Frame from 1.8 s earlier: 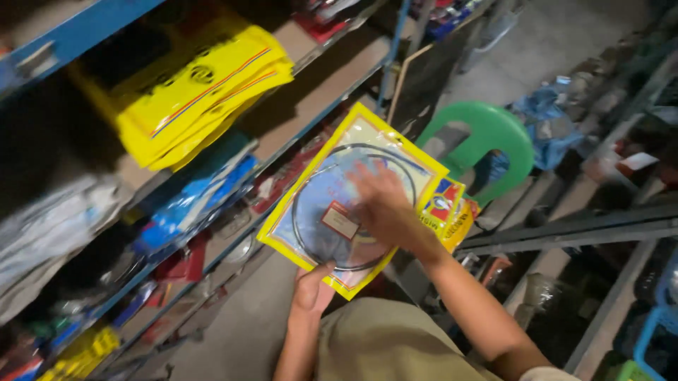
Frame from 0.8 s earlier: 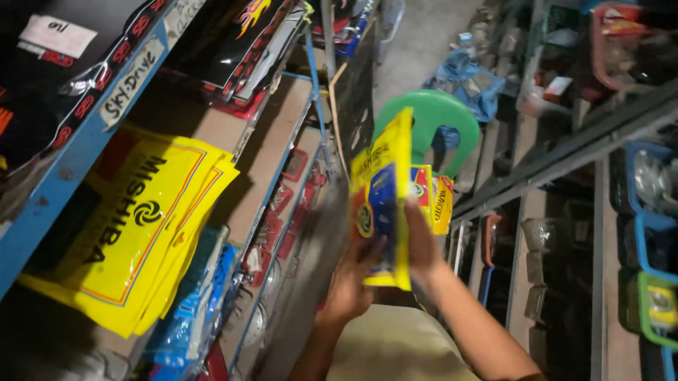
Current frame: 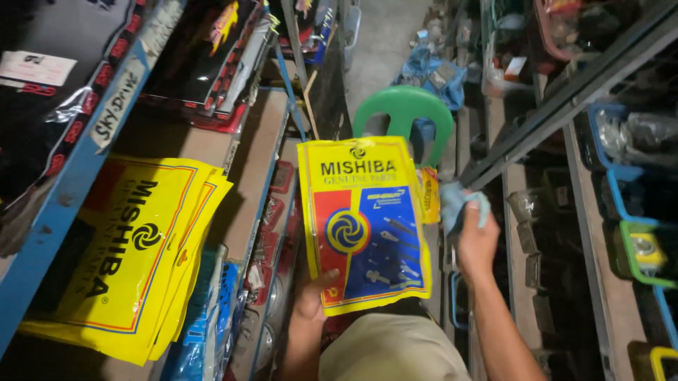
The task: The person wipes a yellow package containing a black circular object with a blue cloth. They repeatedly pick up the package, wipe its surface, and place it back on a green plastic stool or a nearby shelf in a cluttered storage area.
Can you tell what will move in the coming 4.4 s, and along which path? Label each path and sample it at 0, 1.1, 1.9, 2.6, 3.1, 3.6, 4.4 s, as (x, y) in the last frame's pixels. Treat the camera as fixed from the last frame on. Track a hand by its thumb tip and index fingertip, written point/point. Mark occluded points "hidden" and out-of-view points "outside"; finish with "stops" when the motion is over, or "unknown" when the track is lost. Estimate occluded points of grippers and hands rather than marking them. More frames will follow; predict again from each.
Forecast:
yellow Mishiba package with black cable: (363, 224) (360, 228) (354, 239) (318, 241) (299, 265) (296, 273) (297, 265)
light blue cloth: (463, 205) (371, 203) (358, 183) (339, 197) (314, 211) (320, 293) (323, 263)
left hand: (338, 276)/(346, 249) (349, 284)/(351, 256) (337, 300)/(342, 266) (323, 304)/(311, 272) (334, 312)/(320, 289) (335, 305)/(333, 292) (336, 302)/(332, 285)
right hand: (472, 207)/(464, 197) (376, 245)/(364, 212) (359, 226)/(352, 195) (346, 213)/(331, 189) (331, 222)/(308, 211) (346, 292)/(319, 297) (351, 262)/(324, 270)

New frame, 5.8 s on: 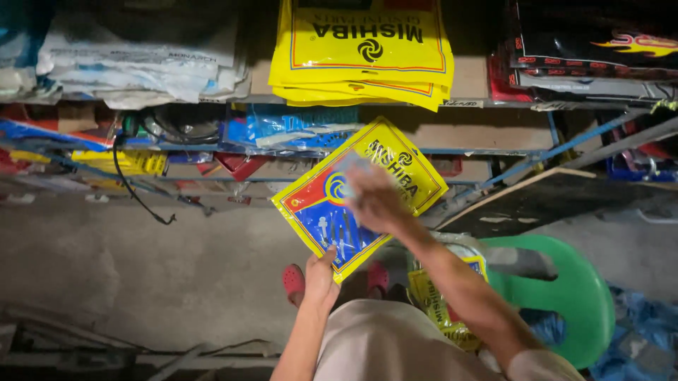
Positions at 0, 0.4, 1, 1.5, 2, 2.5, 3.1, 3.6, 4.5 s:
yellow Mishiba package with black cable: (359, 198) (360, 199) (361, 199) (356, 200) (337, 211) (345, 228) (373, 133) (359, 46) (342, 72)
light blue cloth: (356, 171) (322, 187) (330, 192) (381, 212) (402, 225) (438, 243) (413, 253) (443, 165) (437, 251)
left hand: (332, 246)/(337, 243) (327, 245)/(330, 242) (329, 247)/(335, 238) (320, 247)/(326, 239) (284, 249)/(290, 241) (250, 246)/(266, 229) (325, 237)/(321, 199) (289, 125)/(249, 70) (381, 211)/(388, 189)
right hand: (339, 201)/(340, 172) (314, 216)/(315, 192) (326, 221)/(325, 189) (382, 250)/(376, 214) (390, 232)/(389, 218) (424, 239)/(417, 214) (447, 221)/(430, 202) (456, 141)/(468, 109) (468, 234)/(446, 227)

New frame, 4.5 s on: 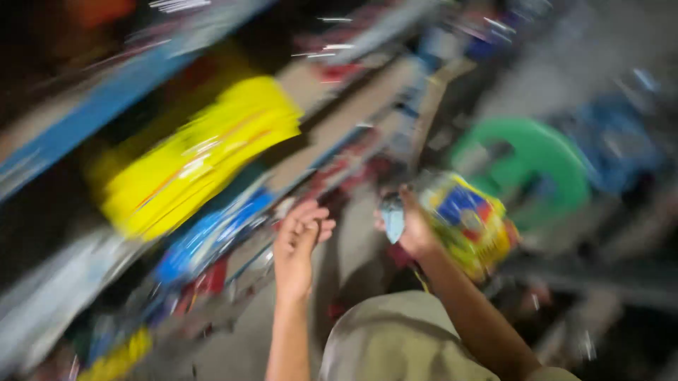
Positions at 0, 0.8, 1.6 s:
light blue cloth: (393, 217) (451, 251) (445, 251)
yellow Mishiba package: (466, 217) (449, 230) (454, 198)
left hand: (312, 226)/(308, 204) (407, 250)/(386, 232) (418, 215)/(422, 211)
right hand: (404, 187)/(387, 193) (452, 248)/(449, 251) (454, 246)/(448, 244)

